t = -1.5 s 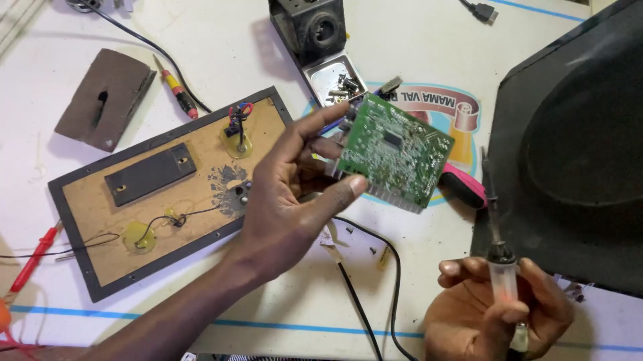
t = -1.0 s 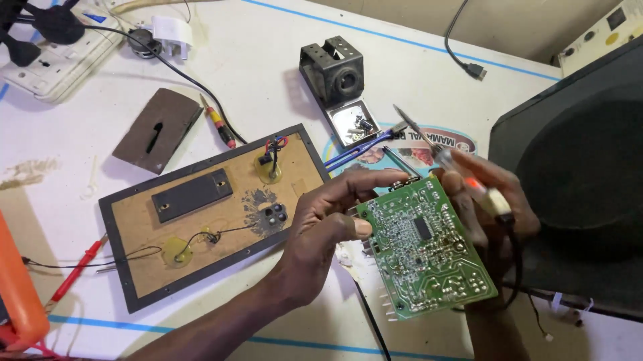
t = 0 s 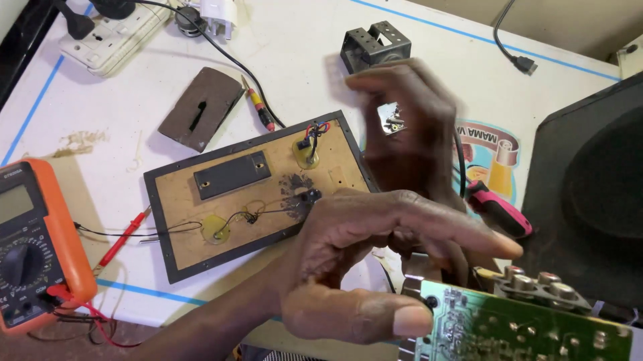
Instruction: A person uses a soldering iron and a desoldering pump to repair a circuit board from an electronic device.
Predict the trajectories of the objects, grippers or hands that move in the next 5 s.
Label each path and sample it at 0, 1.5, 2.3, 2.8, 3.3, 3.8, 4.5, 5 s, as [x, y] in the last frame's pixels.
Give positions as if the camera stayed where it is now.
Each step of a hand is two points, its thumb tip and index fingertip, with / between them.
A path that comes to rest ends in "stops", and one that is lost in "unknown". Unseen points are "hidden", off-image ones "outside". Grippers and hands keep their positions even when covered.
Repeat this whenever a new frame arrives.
green circuit board: [517, 329] [422, 169] [442, 184] [439, 180] [439, 183] [437, 180] [442, 184] [443, 187]
small red, yellow and black screwdriver: [259, 106] [430, 219] [464, 257] [464, 256] [458, 258] [462, 256] [468, 263] [471, 267]
left hand: [421, 317]/[499, 243] [395, 179]/[399, 113] [402, 200]/[419, 121] [400, 196]/[415, 119] [407, 202]/[418, 125] [404, 200]/[406, 121] [406, 206]/[409, 124] [408, 215]/[411, 127]
right hand: [372, 90]/[351, 86] [442, 224]/[454, 223] [446, 239]/[461, 231] [444, 235]/[461, 229] [436, 236]/[452, 229] [439, 231]/[456, 225] [444, 240]/[462, 235] [446, 240]/[463, 237]

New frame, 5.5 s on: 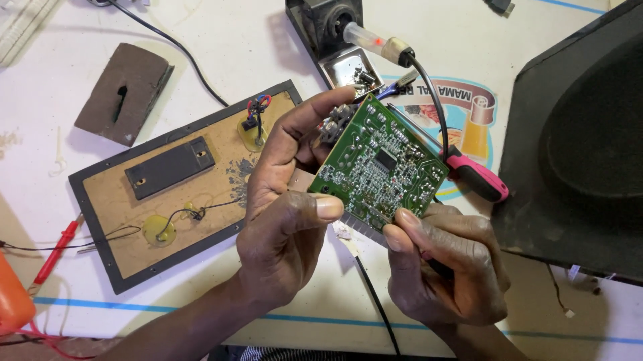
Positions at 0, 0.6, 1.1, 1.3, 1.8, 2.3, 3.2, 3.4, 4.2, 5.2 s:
green circuit board: [379, 167] [391, 183] [388, 181] [388, 181] [381, 178] [378, 177] [389, 168] [357, 122] [303, 29] [343, 51]
soldering iron with clear handle: [359, 36] [359, 36] [359, 36] [359, 36] [359, 36] [359, 36] [359, 36] [359, 36] hidden [535, 127]
small red, yellow and black screwdriver: [426, 257] [420, 208] [419, 224] [420, 225] [412, 243] [409, 242] [433, 257] [451, 220] [357, 215] [357, 215]
left hand: [330, 207]/[344, 96] [337, 232]/[351, 112] [334, 223]/[353, 105] [331, 223]/[353, 103] [331, 225]/[341, 101] [329, 227]/[339, 100] [339, 213]/[345, 94] [299, 167]/[295, 51] [280, 122]/[253, 103] [318, 142]/[280, 118]
right hand: [395, 228]/[414, 218] [432, 222]/[446, 217] [425, 236]/[443, 228] [425, 235]/[442, 226] [414, 250]/[431, 245] [413, 252]/[428, 243] [405, 237]/[421, 226] [441, 215]/[440, 196] [354, 86]/[370, 37] [635, 190]/[562, 124]

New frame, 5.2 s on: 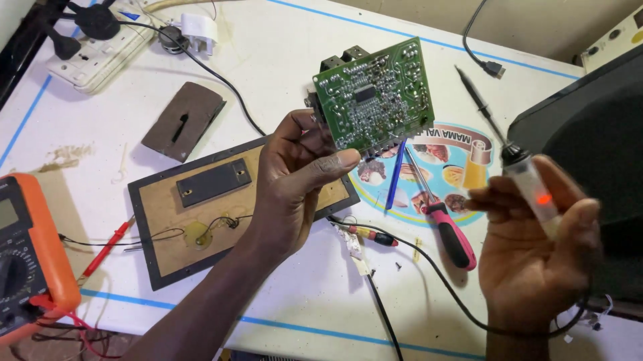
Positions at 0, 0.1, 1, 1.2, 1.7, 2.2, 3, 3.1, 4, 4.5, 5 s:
green circuit board: [374, 97] [381, 103] [389, 115] [390, 116] [391, 114] [391, 115] [394, 120] [393, 121] [394, 120] [391, 121] [428, 155]
soldering iron with clear handle: [516, 160] [505, 176] [483, 223] [483, 223] [486, 222] [485, 223] [492, 220] [493, 219] [493, 224] [483, 229] [551, 181]
left hand: [351, 160]/[324, 141] [362, 167]/[323, 146] [392, 191]/[371, 131] [391, 192]/[372, 132] [393, 190]/[371, 135] [395, 190]/[375, 122] [396, 198]/[380, 130] [398, 198]/[389, 133] [398, 200]/[390, 132] [395, 198]/[375, 124] [414, 225]/[401, 167]
right hand: [590, 208]/[537, 159] [560, 216]/[519, 179] [501, 252]/[517, 239] [502, 251]/[516, 238] [507, 247]/[519, 235] [503, 247]/[519, 235] [514, 240]/[518, 232] [516, 238]/[515, 229] [519, 248]/[526, 232] [502, 255]/[514, 242] [549, 221]/[548, 192]

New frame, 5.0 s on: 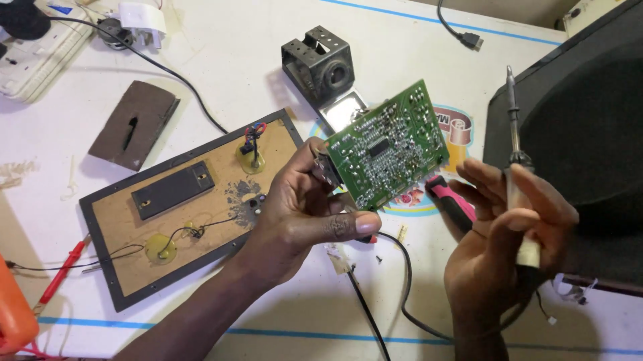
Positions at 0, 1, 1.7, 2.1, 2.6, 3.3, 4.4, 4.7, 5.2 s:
green circuit board: [387, 146] [413, 179] [409, 210] [393, 224] [395, 228] [395, 221] [400, 223] [400, 224] [394, 233]
soldering iron with clear handle: [520, 168] [486, 164] [482, 174] [465, 182] [468, 183] [457, 179] [468, 174] [467, 176] [462, 179]
left hand: [374, 227]/[361, 161] [396, 253]/[395, 147] [373, 250]/[369, 242] [366, 246]/[390, 240] [381, 251]/[404, 247] [362, 247]/[387, 254] [371, 238]/[379, 246] [382, 249]/[392, 262] [383, 254]/[387, 260]
right hand: [521, 213]/[522, 177] [455, 216]/[490, 175] [475, 238]/[495, 194] [456, 248]/[480, 206] [460, 247]/[486, 206] [461, 245]/[475, 204] [473, 238]/[485, 196] [475, 243]/[485, 200] [466, 247]/[480, 202]

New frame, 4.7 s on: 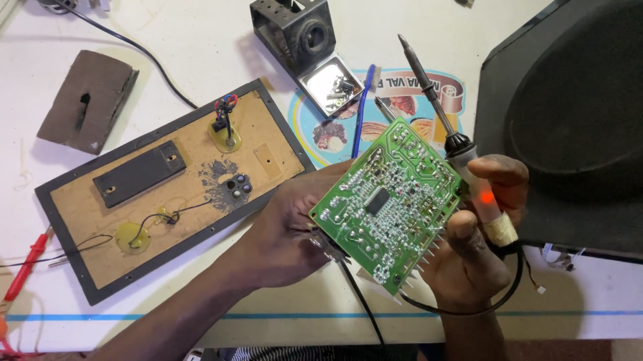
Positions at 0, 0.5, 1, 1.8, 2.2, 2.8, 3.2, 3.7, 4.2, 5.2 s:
green circuit board: [386, 205] [380, 215] [385, 211] [391, 212] [387, 210] [390, 209] [387, 206] [390, 218] [390, 213] [333, 154]
soldering iron with clear handle: [459, 148] [454, 152] [448, 152] [442, 148] [437, 148] [432, 147] [440, 148] [457, 157] [458, 156] [537, 256]
left hand: [364, 236]/[379, 247] [367, 241]/[372, 244] [366, 240]/[383, 239] [369, 248]/[393, 236] [371, 239]/[389, 238] [342, 229]/[356, 228] [369, 219]/[385, 218] [371, 228]/[390, 234] [373, 230]/[401, 220] [311, 202]/[320, 195]
right hand: [468, 222]/[479, 174] [458, 227]/[473, 177] [462, 226]/[468, 179] [458, 219]/[467, 171] [454, 214]/[462, 169] [443, 210]/[455, 166] [450, 213]/[465, 167] [455, 229]/[480, 187] [457, 231]/[478, 186] [595, 288]/[542, 269]

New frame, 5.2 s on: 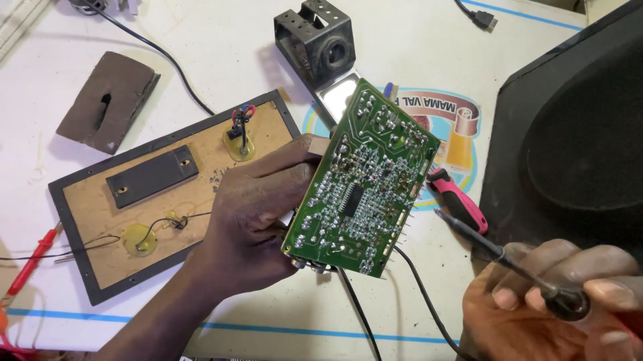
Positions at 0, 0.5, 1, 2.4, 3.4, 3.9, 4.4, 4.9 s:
green circuit board: [362, 180] [361, 181] [359, 179] [358, 178] [363, 181] [397, 215] [397, 222] [389, 217]
soldering iron with clear handle: [563, 299] [522, 297] [518, 294] [508, 297] [514, 299] [517, 196] [504, 192] [500, 196]
left hand: [339, 230]/[343, 219] [345, 258]/[344, 224] [342, 241]/[336, 224] [346, 228]/[330, 221] [350, 211]/[337, 218] [375, 247]/[373, 242] [375, 248]/[376, 253] [370, 263]/[382, 243]
right hand: [627, 341]/[567, 312] [564, 330]/[549, 291] [557, 331]/[546, 293] [546, 340]/[535, 303] [541, 329]/[543, 313] [423, 339]/[545, 207] [397, 339]/[536, 201] [389, 334]/[528, 209]

